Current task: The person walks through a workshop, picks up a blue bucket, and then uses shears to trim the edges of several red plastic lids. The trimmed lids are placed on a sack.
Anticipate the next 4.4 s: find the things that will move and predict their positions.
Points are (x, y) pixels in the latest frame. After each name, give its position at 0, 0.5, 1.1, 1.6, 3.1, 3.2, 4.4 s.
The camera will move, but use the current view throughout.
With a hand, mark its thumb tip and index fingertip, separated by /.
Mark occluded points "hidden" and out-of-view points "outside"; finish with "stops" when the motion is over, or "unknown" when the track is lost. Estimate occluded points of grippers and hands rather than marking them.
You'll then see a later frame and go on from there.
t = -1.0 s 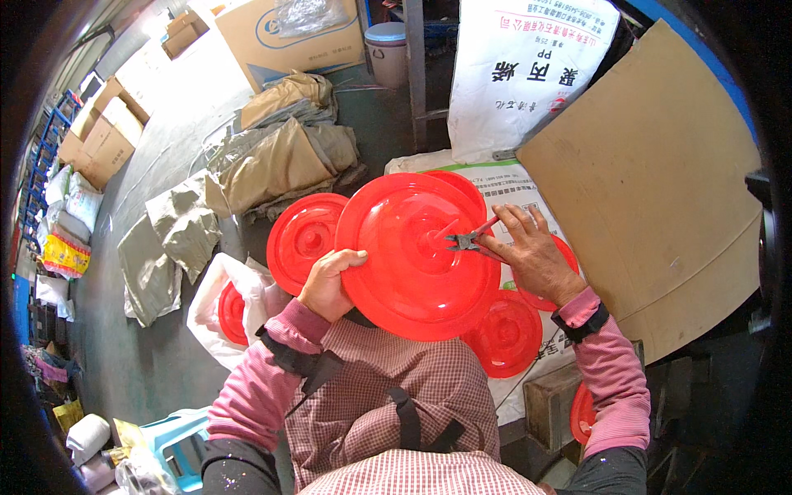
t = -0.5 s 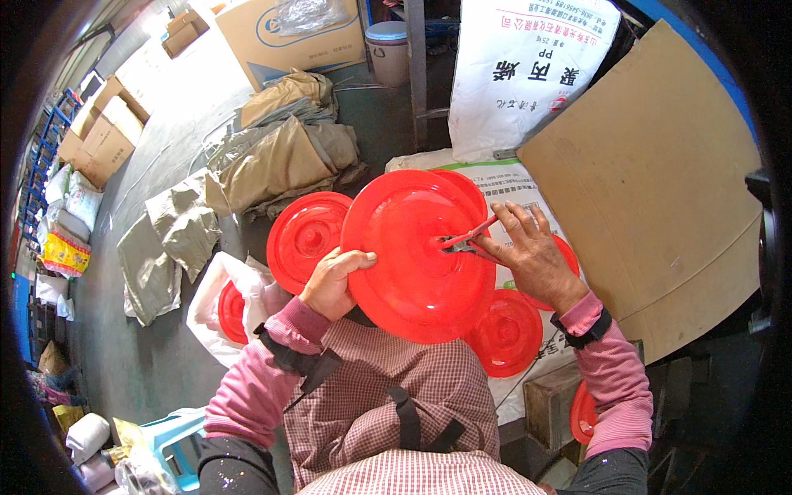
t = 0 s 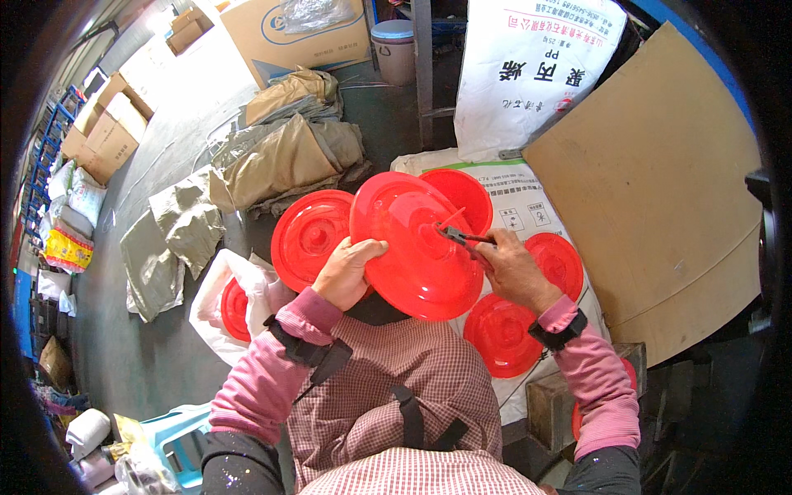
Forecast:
red-handled cutting pliers: (463, 239) (441, 252) (521, 306) (527, 314) (471, 226) (470, 227) (497, 258)
red plastic lid: (416, 246) (425, 195) (322, 235) (322, 238) (314, 243) stops
red plastic lid: (502, 334) (502, 334) (502, 334) (498, 334) (424, 249) (423, 248) (354, 207)
left hand: (384, 243)/(395, 229) (427, 247)/(429, 211) (290, 255)/(292, 244) (320, 259)/(310, 232) (386, 248)/(403, 234) (388, 249)/(403, 234) (320, 227)/(323, 214)
right hand: (482, 262)/(476, 249) (439, 235)/(435, 250) (509, 329)/(518, 314) (514, 331)/(517, 328) (509, 253)/(483, 232) (505, 254)/(482, 233) (498, 275)/(488, 283)

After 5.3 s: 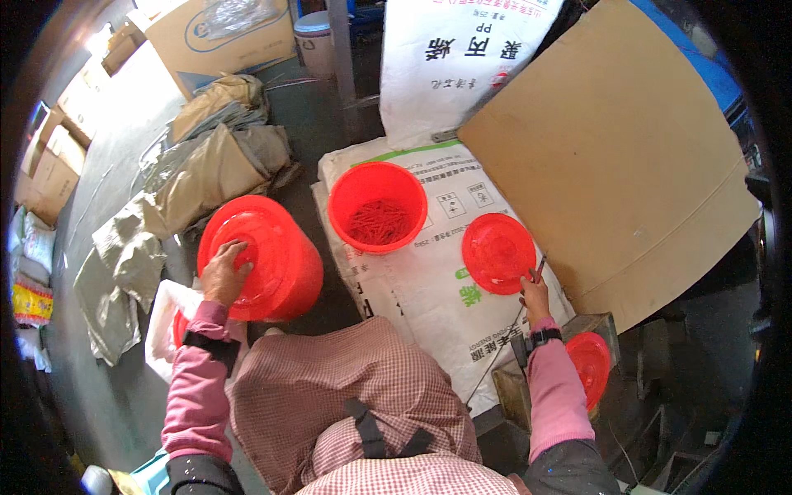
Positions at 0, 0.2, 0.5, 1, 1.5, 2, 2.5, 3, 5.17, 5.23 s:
red-handled cutting pliers: (538, 270) (536, 254) (494, 255) (480, 235) (425, 243) (408, 236) (380, 254) (375, 231) (452, 334) (461, 333)
red plastic lid: (499, 254) (498, 251) (473, 264) (442, 282) (375, 270) (353, 260) (355, 199) (346, 188) (253, 266) (253, 266)
left hand: (248, 267)/(243, 245) (247, 269)/(247, 247) (250, 268)/(246, 240) (411, 293)/(413, 270) (324, 268)/(340, 248) (329, 264)/(337, 245) (364, 249)/(367, 211) (336, 239)/(335, 213) (307, 296)/(305, 271) (323, 305)/(323, 279)
right hand: (522, 277)/(528, 269) (517, 264)/(527, 255) (481, 268)/(488, 268) (471, 263)/(464, 259) (466, 266)/(446, 245) (440, 261)/(421, 242) (379, 237)/(374, 251) (381, 235)/(375, 248) (455, 362)/(450, 345) (460, 363)/(458, 345)

